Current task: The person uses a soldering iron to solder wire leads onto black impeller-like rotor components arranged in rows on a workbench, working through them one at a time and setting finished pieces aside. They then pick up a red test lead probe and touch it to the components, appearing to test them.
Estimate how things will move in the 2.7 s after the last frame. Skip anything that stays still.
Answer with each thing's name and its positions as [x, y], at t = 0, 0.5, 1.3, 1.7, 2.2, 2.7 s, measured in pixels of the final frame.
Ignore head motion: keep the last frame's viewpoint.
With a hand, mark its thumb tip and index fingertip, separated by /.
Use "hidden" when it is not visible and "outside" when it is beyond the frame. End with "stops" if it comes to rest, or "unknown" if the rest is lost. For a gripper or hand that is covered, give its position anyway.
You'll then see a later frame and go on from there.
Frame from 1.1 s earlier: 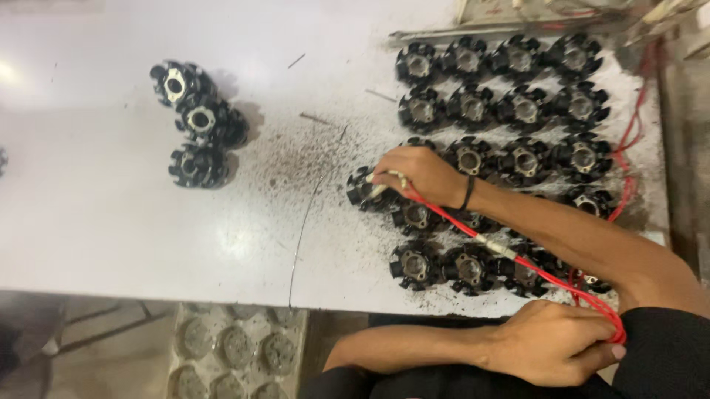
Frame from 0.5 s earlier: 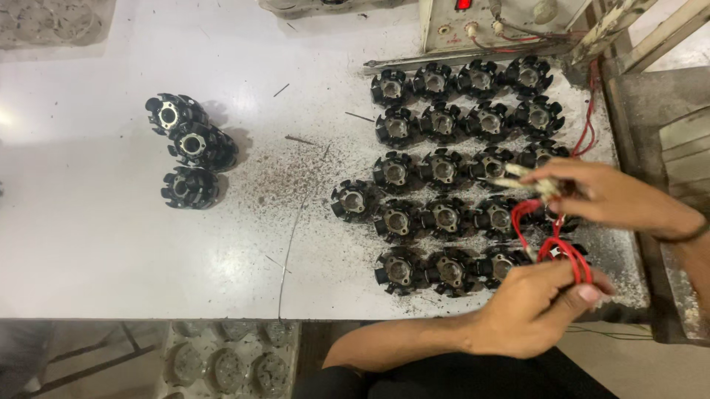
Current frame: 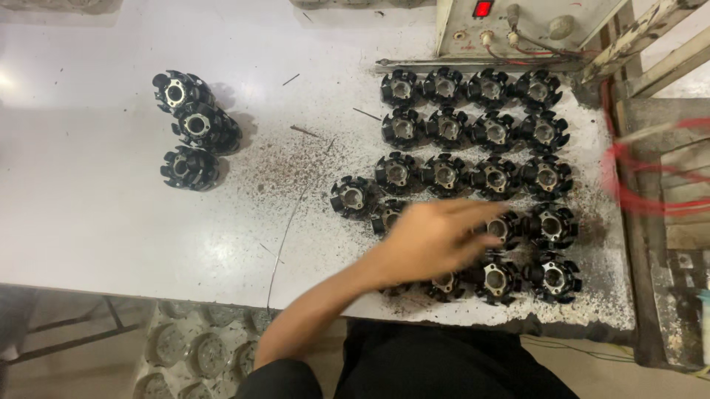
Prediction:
black rotor with metal hub: [351, 197] [348, 195] outside stops
black rotor with metal hub: [401, 89] [401, 89] [401, 89] [398, 92] [398, 124] [382, 151]
left hand: [490, 241]/[494, 207] [352, 221]/[350, 198] outside [231, 175]/[204, 153] [285, 311]/[267, 307] unknown

